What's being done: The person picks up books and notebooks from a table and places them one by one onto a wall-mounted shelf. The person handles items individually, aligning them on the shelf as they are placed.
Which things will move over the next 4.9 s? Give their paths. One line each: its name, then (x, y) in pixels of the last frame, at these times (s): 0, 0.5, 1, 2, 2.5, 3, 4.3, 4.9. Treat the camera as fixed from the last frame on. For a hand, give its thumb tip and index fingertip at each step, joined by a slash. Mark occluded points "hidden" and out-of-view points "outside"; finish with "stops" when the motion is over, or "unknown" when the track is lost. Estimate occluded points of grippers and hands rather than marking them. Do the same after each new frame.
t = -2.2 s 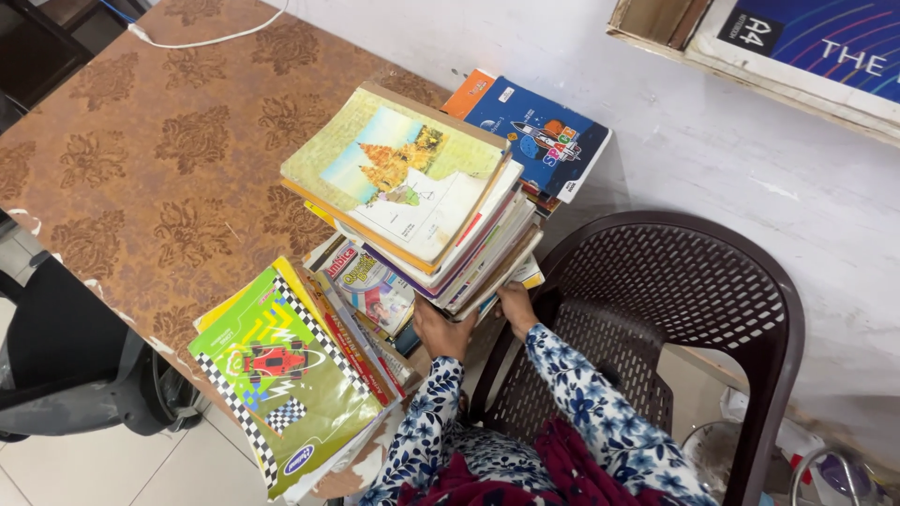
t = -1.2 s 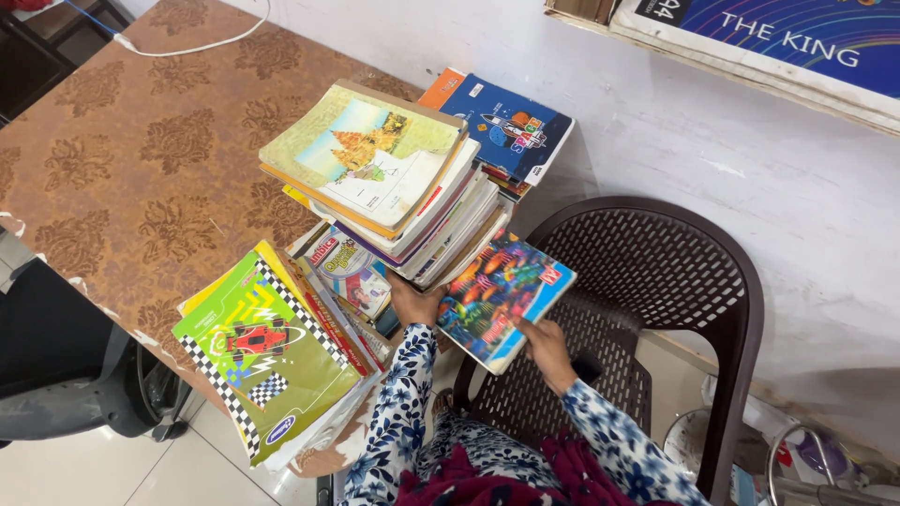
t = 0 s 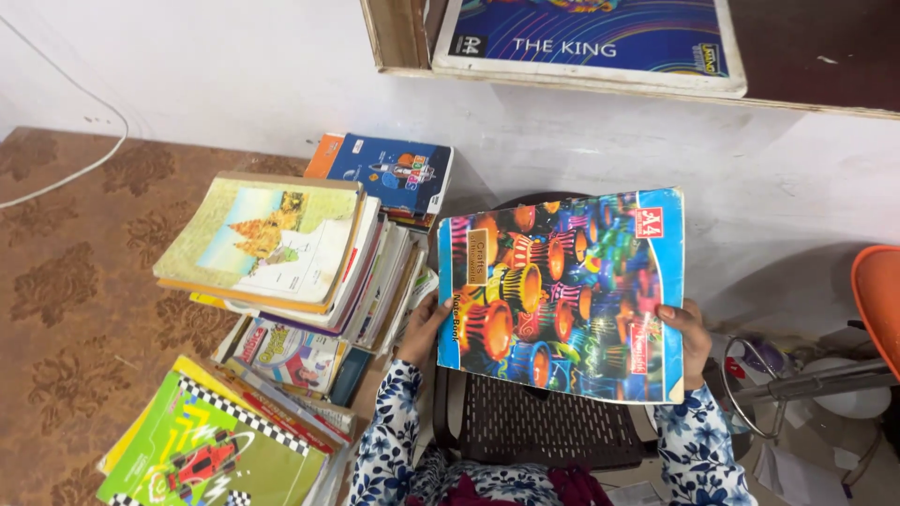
blue notebook with colorful drums cover: (560, 297) (566, 282) (555, 225) (575, 184) (599, 95) (587, 79) (587, 61) (591, 47)
left hand: (449, 302)/(453, 293) (450, 285)/(451, 275) (446, 263)/(436, 238) (448, 222)/(442, 196) (450, 128)/(446, 102) (427, 92)/(426, 72) (543, 134)/(544, 72) (556, 121)/(542, 50)
right hand: (666, 312)/(636, 296) (691, 312)/(661, 290) (676, 306)/(685, 267) (723, 276)/(730, 242) (760, 208)/(777, 167) (750, 132)/(736, 119) (625, 139)/(645, 84) (611, 122)/(649, 63)

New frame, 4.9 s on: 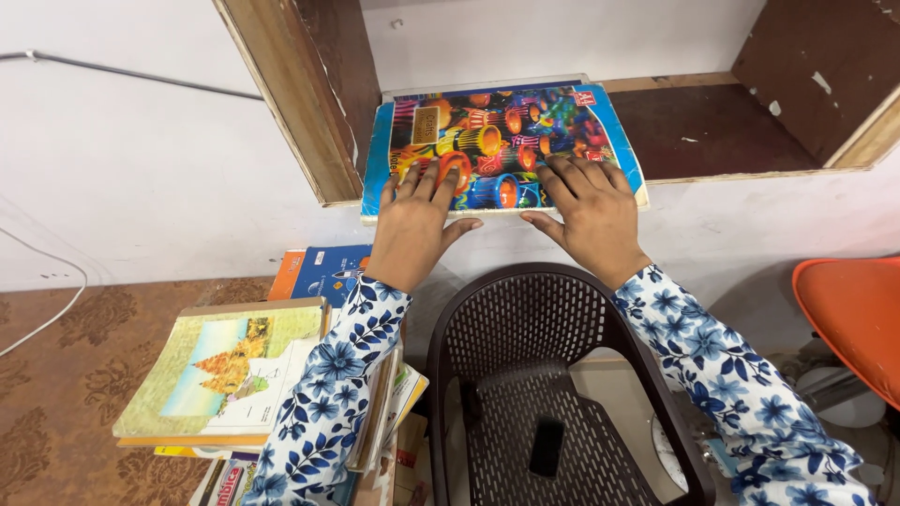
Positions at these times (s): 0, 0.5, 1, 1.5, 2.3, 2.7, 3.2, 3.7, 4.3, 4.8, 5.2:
blue notebook with colorful drums cover: (501, 148) (498, 133) (499, 137) (493, 126) (488, 123) (484, 136) stops
left hand: (478, 223)/(451, 168) (480, 196)/(451, 147) (480, 198)/(451, 145) (476, 193)/(448, 146) (447, 247)/(431, 184) (446, 297)/(431, 258) (353, 440)/(348, 421) (344, 487)/(328, 473) (338, 483)/(331, 474) (318, 469)/(327, 462) (323, 465)/(332, 460)
right hand: (523, 218)/(540, 167) (522, 188)/(541, 143) (522, 186)/(545, 141) (518, 186)/(537, 144) (528, 232)/(536, 177) (489, 311)/(483, 295) (429, 427)/(427, 422) (385, 444)/(379, 450) (361, 432)/(358, 437) stops

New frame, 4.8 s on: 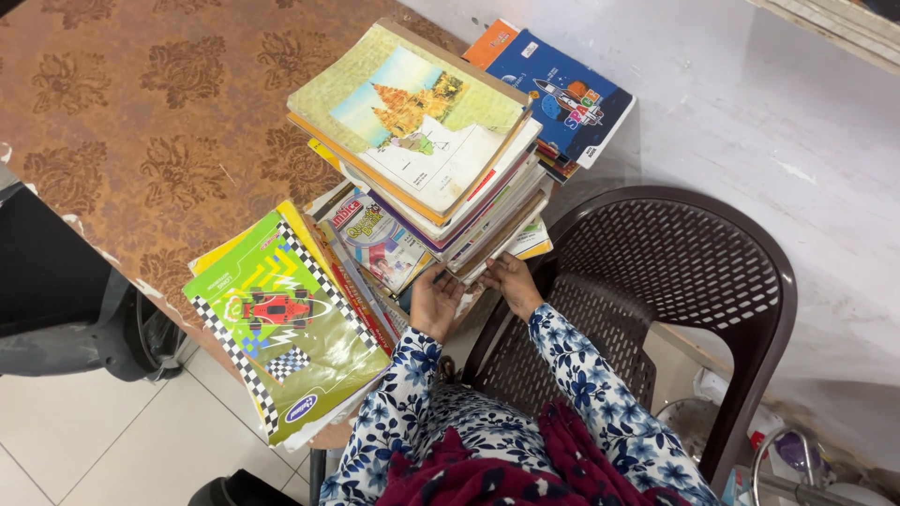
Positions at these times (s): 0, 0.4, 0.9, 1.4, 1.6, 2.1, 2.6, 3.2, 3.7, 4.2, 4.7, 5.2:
white notebook with boat and lake cover: (501, 249) (502, 244) (501, 247) (503, 250) (505, 246) (505, 259) (525, 274) (573, 318) (729, 371) (716, 350) (755, 318) (862, 334)
left hand: (441, 262)/(446, 260) (445, 262)/(451, 262) (460, 274)/(450, 266) (466, 278)/(404, 243) (462, 277)/(398, 240) (461, 274)/(396, 236) (465, 278)/(399, 241) (464, 284)/(411, 254) (543, 310)/(492, 287) (574, 300)/(568, 289) (582, 256)/(574, 241) (647, 257)/(643, 228)
right hand: (486, 258)/(480, 255) (484, 260)/(479, 251) (474, 254)/(468, 257) (481, 257)/(473, 258) (476, 254)/(469, 258) (479, 272)/(472, 277) (514, 298)/(505, 304) (613, 358)/(601, 359) (747, 417)/(730, 404) (796, 437)/(779, 427) (813, 439)/(856, 392) outside

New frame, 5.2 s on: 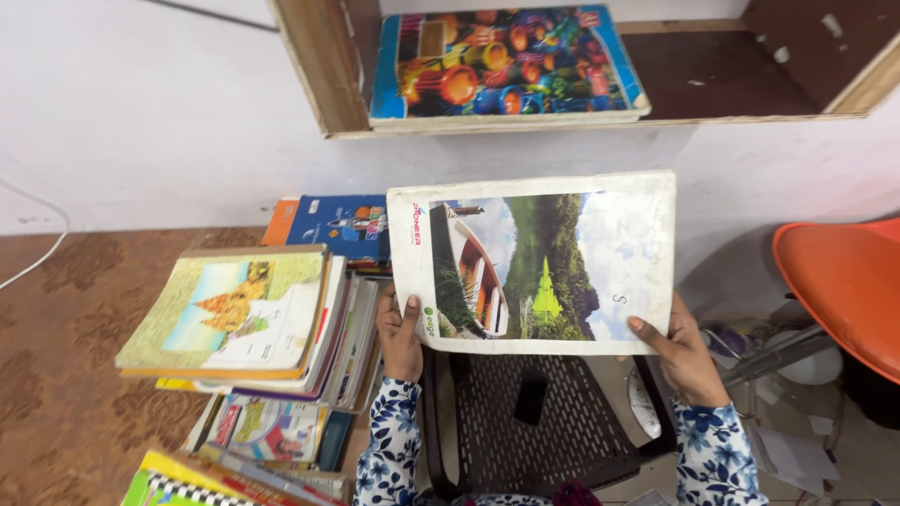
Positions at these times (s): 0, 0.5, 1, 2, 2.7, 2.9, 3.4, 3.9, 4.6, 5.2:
white notebook with boat and lake cover: (532, 264) (560, 249) (530, 176) (506, 112) (507, 77) (504, 67) (502, 49) (500, 37) (503, 45) (505, 62)
left hand: (413, 298)/(408, 280) (432, 268)/(424, 250) (382, 199)/(382, 186) (499, 183)/(481, 131) (492, 141)/(474, 106) (494, 134)/(474, 93) (502, 118)/(473, 80) (507, 110)/(471, 68) (507, 114)/(474, 76) (453, 183)/(430, 122)
right hand: (631, 319)/(636, 277) (666, 311)/(678, 272) (669, 241)/(666, 194) (651, 151)/(695, 109) (550, 143)/(561, 95) (547, 131)/(557, 85) (542, 114)/(556, 68) (545, 97)/(569, 56) (542, 109)/(562, 64) (537, 148)/(551, 101)

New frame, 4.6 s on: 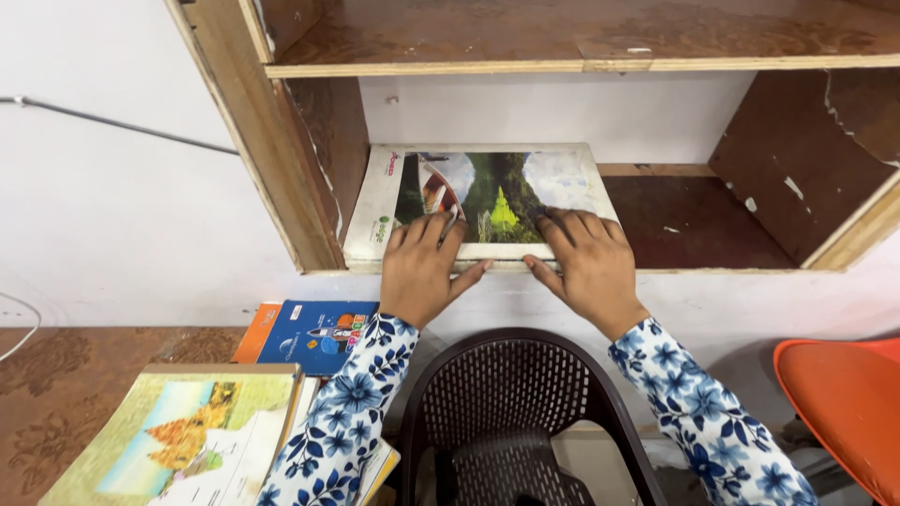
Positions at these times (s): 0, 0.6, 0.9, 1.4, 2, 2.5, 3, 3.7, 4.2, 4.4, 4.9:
blue notebook with colorful drums cover: (478, 181) (478, 181) (478, 181) (478, 181) (478, 181) (478, 181) (478, 181) (478, 181) (466, 266) (459, 268) (546, 258)
white notebook with boat and lake cover: (485, 201) (488, 220) (492, 211) (497, 199) (489, 208) (488, 214) (491, 234) (490, 229) (495, 224) stops
dark blue THE KING lion notebook: hidden hidden hidden hidden hidden hidden hidden hidden (576, 267) (528, 268) (519, 270)
left hand: (490, 263)/(458, 225) (440, 314)/(417, 264) (406, 288)/(391, 248) (403, 274)/(393, 243) (495, 285)/(502, 241) (479, 291)/(491, 245) (448, 314)/(457, 265) (538, 276)/(530, 231) (558, 245)/(559, 226) (562, 246)/(557, 229) (513, 258)/(519, 239)
right hand: (524, 258)/(542, 218) (521, 290)/(532, 250) (512, 279)/(535, 235) (515, 277)/(538, 233) (697, 178)/(616, 170) (645, 192)/(603, 177) (596, 267)/(615, 254) (594, 285)/(625, 265) (576, 292)/(582, 260) (532, 297)/(544, 273) (525, 299)/(542, 279)

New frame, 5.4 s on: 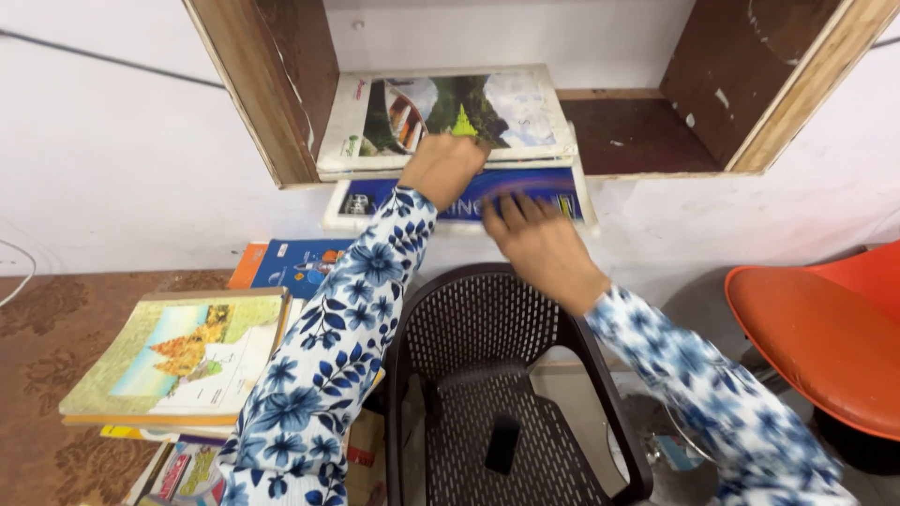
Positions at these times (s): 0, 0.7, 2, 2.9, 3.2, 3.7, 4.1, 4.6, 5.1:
blue notebook with colorful drums cover: (499, 164) hidden (449, 165) (449, 165) hidden hidden hidden hidden hidden
white notebook with boat and lake cover: (447, 117) (437, 148) stops
dark blue THE KING lion notebook: (461, 197) (570, 129) (442, 112) (443, 111) (446, 112) (444, 116) (442, 115) (441, 116) (443, 122)
left hand: (472, 167)/(472, 159) (334, 31)/(365, 30) (421, 172)/(414, 134) (426, 173)/(416, 135) (426, 177)/(413, 134) (426, 174)/(413, 136) (421, 169)/(410, 134) (424, 188)/(406, 138) (432, 218)/(410, 152)
right hand: (515, 235)/(491, 199) (699, 90)/(657, 64) (469, 171)/(466, 132) (559, 102)/(573, 91) (560, 122)/(566, 113) (532, 150)/(561, 109) (519, 170)/(560, 103) (517, 175)/(540, 120) (526, 178)/(540, 127)

